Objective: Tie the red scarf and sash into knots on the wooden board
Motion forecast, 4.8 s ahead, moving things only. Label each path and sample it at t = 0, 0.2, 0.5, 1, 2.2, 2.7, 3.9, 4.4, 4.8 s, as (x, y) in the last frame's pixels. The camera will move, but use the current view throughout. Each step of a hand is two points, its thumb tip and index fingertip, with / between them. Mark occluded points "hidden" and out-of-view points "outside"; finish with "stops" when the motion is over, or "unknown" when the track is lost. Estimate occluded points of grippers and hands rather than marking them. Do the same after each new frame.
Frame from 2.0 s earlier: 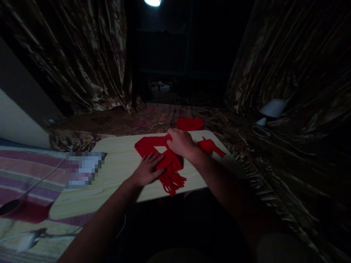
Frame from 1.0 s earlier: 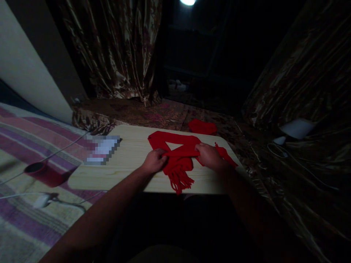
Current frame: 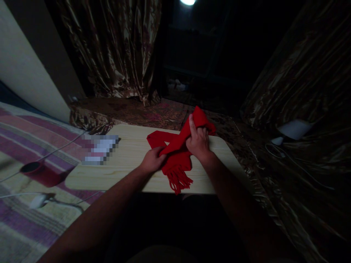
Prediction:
red fringed scarf: (179, 146) (178, 143) (177, 146) (177, 150) (169, 161) (169, 159) (157, 160) (157, 158) (158, 151)
left hand: (166, 154)/(167, 150) (163, 152)/(165, 153) (162, 152)/(163, 147) (156, 153)/(159, 143) (136, 147)/(134, 139) (147, 174)/(144, 166) unknown
right hand: (191, 139)/(193, 115) (190, 135)/(191, 111) (185, 132)/(183, 115) (183, 130)/(182, 110) (161, 142)/(151, 128) (145, 216)/(147, 210) (174, 162)/(170, 161) (160, 171)/(159, 167) (161, 169)/(156, 159)

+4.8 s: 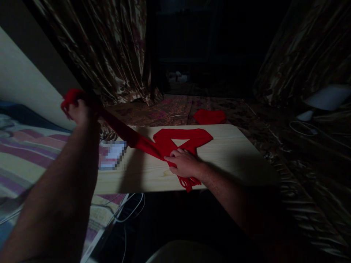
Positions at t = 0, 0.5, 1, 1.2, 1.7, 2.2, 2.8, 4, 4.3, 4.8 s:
red fringed scarf: (165, 150) (171, 149) (179, 147) (181, 149) (187, 150) stops
left hand: (80, 100)/(81, 96) (120, 103)/(119, 105) (137, 111)/(135, 111) (150, 165)/(155, 164) (151, 162)/(153, 152) unknown
right hand: (171, 168)/(164, 158) (180, 164)/(176, 155) (190, 163)/(186, 153) (190, 163)/(185, 154) (219, 140)/(217, 143) (221, 143)/(221, 146) stops

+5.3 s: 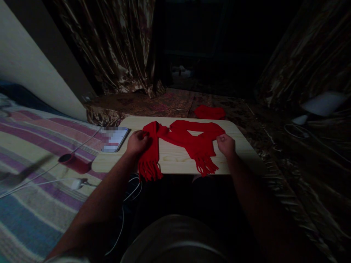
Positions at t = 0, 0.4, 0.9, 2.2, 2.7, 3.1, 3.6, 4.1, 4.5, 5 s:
red fringed scarf: (184, 140) (184, 140) (184, 140) (179, 136) (178, 139) (181, 139) (181, 132) (194, 140) (201, 144) (204, 142)
left hand: (148, 136)/(147, 134) (148, 137)/(146, 133) (148, 135)/(141, 129) (146, 137)/(148, 136) (147, 139)/(152, 136) (144, 135)/(146, 132) (146, 134)/(148, 132) (153, 137)/(153, 138) (178, 141)/(178, 142) (200, 153)/(202, 149)
right hand: (218, 138)/(217, 140) (218, 138)/(217, 140) (199, 132)/(198, 133) (155, 142)/(154, 138) (148, 151)/(147, 145) unknown

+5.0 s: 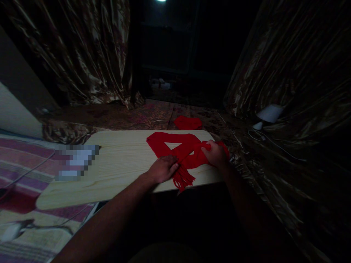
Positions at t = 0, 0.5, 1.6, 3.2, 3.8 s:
red fringed scarf: (182, 153) (184, 152) (180, 146) (174, 153) (184, 150)
left hand: (178, 166)/(180, 161) (178, 163)/(176, 158) (171, 152)/(171, 153) (170, 155)/(166, 141) (162, 148)/(168, 145)
right hand: (203, 148)/(205, 145) (206, 144)/(208, 142) (174, 150)/(174, 146) (170, 142)/(168, 141) (168, 167)/(168, 150)

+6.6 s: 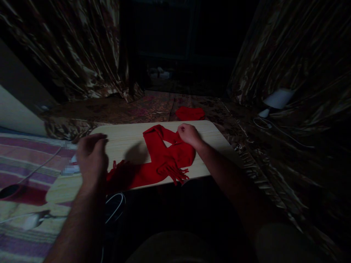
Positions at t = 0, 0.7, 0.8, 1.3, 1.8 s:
red fringed scarf: (166, 156) (175, 154) (177, 152) stops
left hand: (107, 140)/(106, 135) (177, 152)/(172, 144) (177, 153)/(174, 144) (177, 153)/(175, 145) (179, 152)/(175, 139)
right hand: (178, 130)/(177, 130) (189, 132)/(185, 129) (185, 133)/(185, 127) (191, 129)/(192, 125) (188, 144)/(189, 141)

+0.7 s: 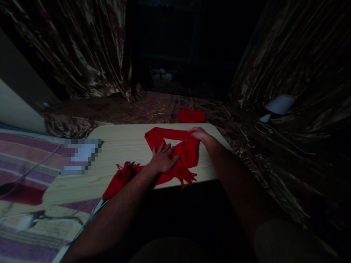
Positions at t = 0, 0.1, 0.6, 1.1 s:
right hand: (191, 134)/(188, 131) (188, 135)/(188, 128) (194, 131)/(194, 126) (191, 146)/(192, 144)

